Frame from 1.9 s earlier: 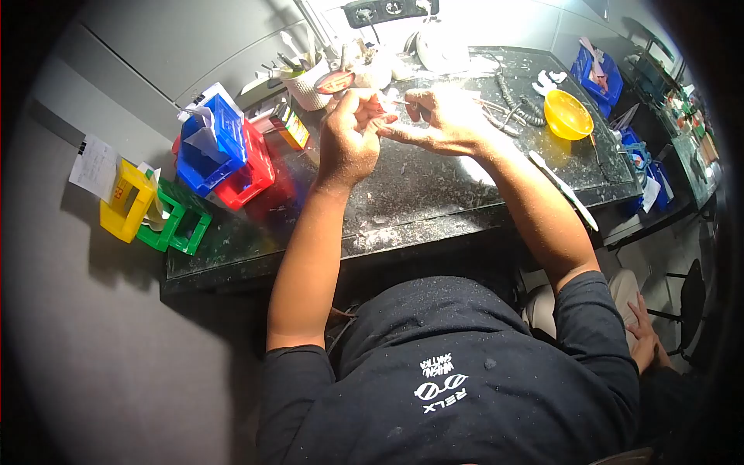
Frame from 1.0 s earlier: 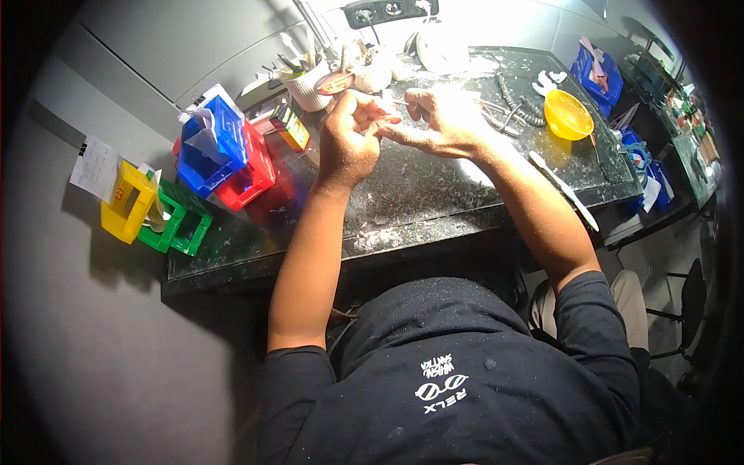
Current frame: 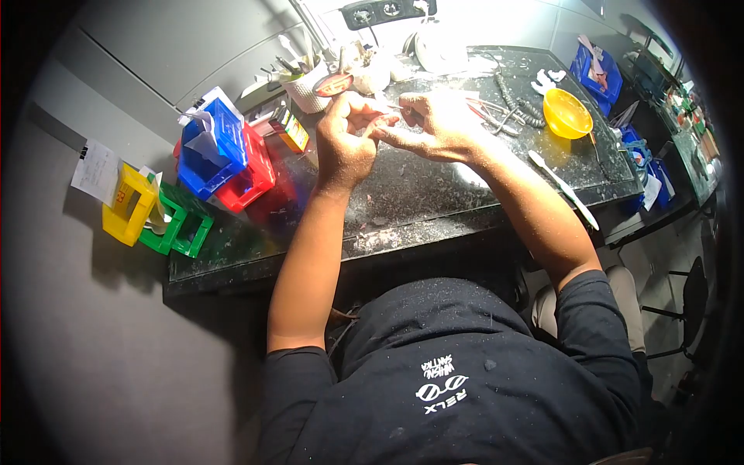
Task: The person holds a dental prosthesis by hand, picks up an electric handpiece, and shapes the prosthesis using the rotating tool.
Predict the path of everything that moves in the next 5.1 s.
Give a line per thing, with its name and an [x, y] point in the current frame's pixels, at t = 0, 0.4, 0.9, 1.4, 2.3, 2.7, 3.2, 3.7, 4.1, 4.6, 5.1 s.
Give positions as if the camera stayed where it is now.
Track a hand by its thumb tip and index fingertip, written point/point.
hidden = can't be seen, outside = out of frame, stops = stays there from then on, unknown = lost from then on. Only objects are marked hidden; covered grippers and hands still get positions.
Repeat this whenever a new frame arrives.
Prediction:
electric handpiece with coiled cord: [416, 114] [417, 114] [416, 115] [416, 111] [424, 102] [424, 99] [422, 103] [418, 109] stops
left hand: [392, 119]/[374, 113] [386, 117]/[371, 111] [386, 118]/[372, 114] [385, 117]/[370, 116] [401, 127]/[385, 90] [395, 123]/[385, 96] [386, 118]/[380, 93] [387, 114]/[376, 88] [388, 115]/[376, 87] [387, 114]/[377, 88] [391, 119]/[384, 95]
right hand: [382, 137]/[419, 126] [381, 136]/[420, 124] [382, 136]/[420, 126] [381, 135]/[421, 126] [402, 110]/[409, 104] [397, 110]/[407, 102] [397, 113]/[399, 100] [397, 116]/[411, 109] [392, 119]/[416, 116] [396, 126]/[414, 111] [394, 129]/[416, 116]

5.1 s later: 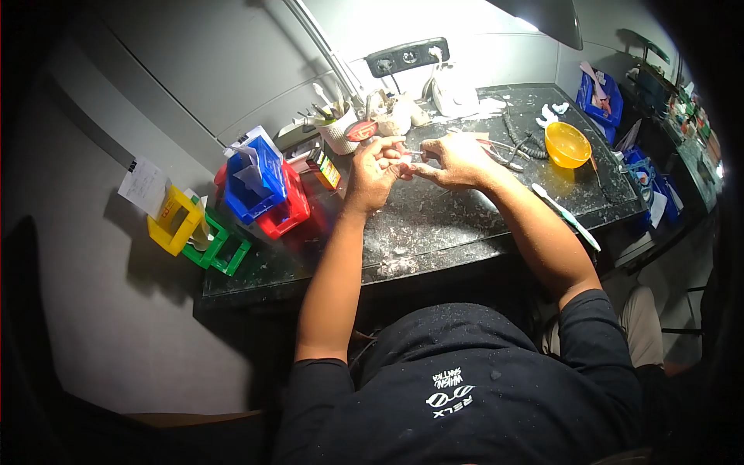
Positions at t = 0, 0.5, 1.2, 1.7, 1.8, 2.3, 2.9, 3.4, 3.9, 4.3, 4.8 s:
right hand: [412, 171]/[431, 159] [411, 178]/[436, 169] [412, 176]/[434, 163] [418, 175]/[431, 161] [419, 171]/[431, 156] [422, 171]/[431, 156] [426, 177]/[436, 167] [426, 179]/[437, 167] [420, 175]/[435, 168] [418, 162]/[430, 167] [417, 161]/[430, 165]

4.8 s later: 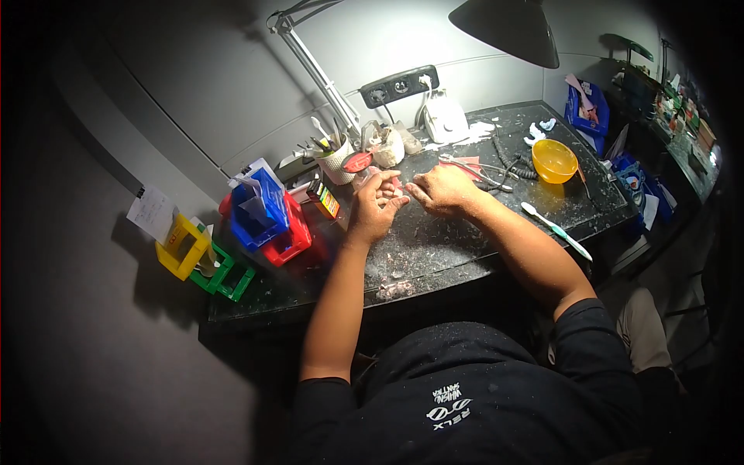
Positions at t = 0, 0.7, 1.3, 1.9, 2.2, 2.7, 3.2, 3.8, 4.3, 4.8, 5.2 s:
left hand: [407, 200]/[399, 175] [407, 202]/[404, 177] [404, 201]/[402, 175] [406, 203]/[403, 178] [407, 203]/[406, 178] [408, 202]/[404, 178] [405, 200]/[401, 177] [405, 201]/[401, 177] [407, 201]/[402, 177] [403, 198]/[396, 173] [396, 193]/[383, 169]
right hand: [409, 189]/[423, 192] [409, 188]/[423, 191] [410, 194]/[423, 193] [418, 209]/[425, 196] [419, 206]/[424, 192] [418, 213]/[423, 198] [420, 208]/[424, 193] [421, 207]/[424, 194] [422, 202]/[425, 191] [419, 197]/[422, 186] [429, 186]/[424, 179]

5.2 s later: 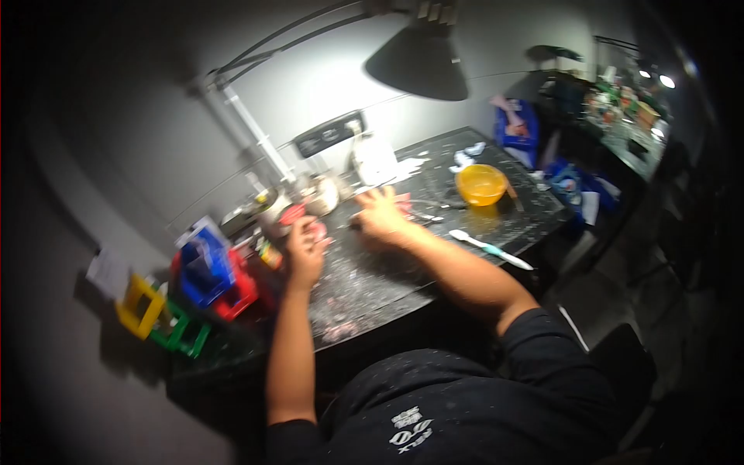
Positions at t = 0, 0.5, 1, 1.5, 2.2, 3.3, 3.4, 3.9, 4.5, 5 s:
right hand: [362, 229]/[356, 223] [368, 238]/[366, 226] [342, 237]/[338, 176] [352, 231]/[358, 184] [348, 240]/[341, 207] [343, 224]/[337, 177] [344, 223]/[337, 177] [344, 223]/[339, 179] [344, 223]/[340, 180] [347, 226]/[345, 181]

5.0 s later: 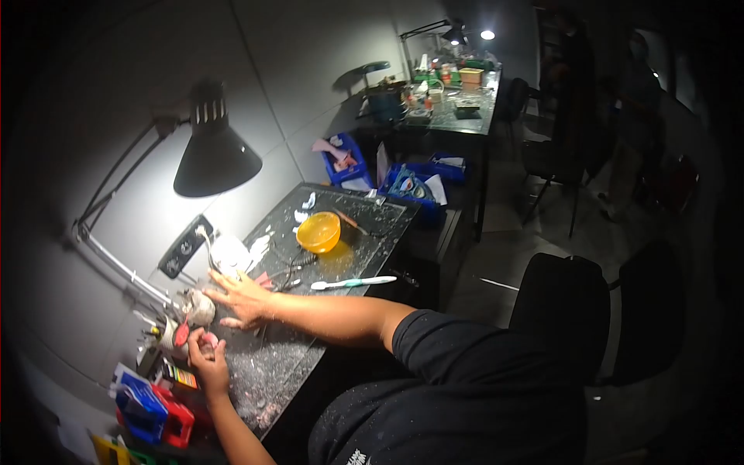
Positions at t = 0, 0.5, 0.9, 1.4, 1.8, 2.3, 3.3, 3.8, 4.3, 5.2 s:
left hand: [221, 344]/[201, 329] [223, 347]/[204, 329] [223, 345]/[205, 330] [218, 342]/[201, 328] [212, 338]/[195, 326] [200, 338]/[194, 327] [202, 337]/[211, 336] [211, 338]/[217, 339] [210, 339]/[216, 340] [205, 341]/[213, 338]
right hand: [225, 325]/[206, 288] [224, 333]/[205, 310] [222, 323]/[211, 303] [235, 316]/[236, 303] [243, 317]/[247, 307] [245, 320]/[247, 310] [221, 332]/[224, 333] [222, 331]/[226, 334] [221, 325]/[226, 333] [220, 330]/[220, 327]

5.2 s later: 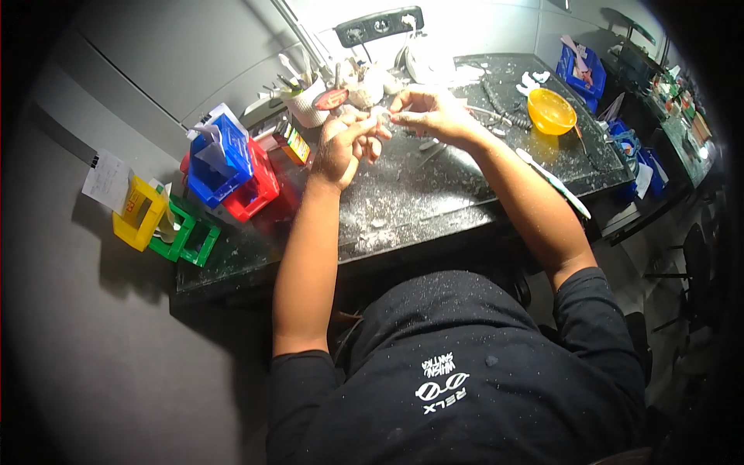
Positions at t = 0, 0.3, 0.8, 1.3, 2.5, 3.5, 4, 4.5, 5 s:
pink dental prosthesis: [381, 116] [383, 115] [384, 119] [384, 121] [392, 127] [369, 123] [371, 124] [364, 120] [359, 117]
electric handpiece with coiled cord: hidden hidden hidden hidden hidden hidden [424, 129] [427, 133] [464, 112]
left hand: [367, 119]/[378, 122] [376, 122]/[385, 122] [381, 126]/[388, 120] [384, 123]/[383, 123] [394, 133]/[387, 122] [384, 128]/[366, 108] [387, 129]/[370, 110] [383, 125]/[363, 109] [375, 120]/[356, 106]
right hand: [394, 120]/[394, 116] [395, 120]/[396, 116] [401, 114]/[396, 121] [396, 123]/[403, 127] [393, 140]/[394, 128] [422, 107]/[427, 92] [431, 128]/[447, 136] [419, 116]/[446, 125] [455, 110]/[456, 92]

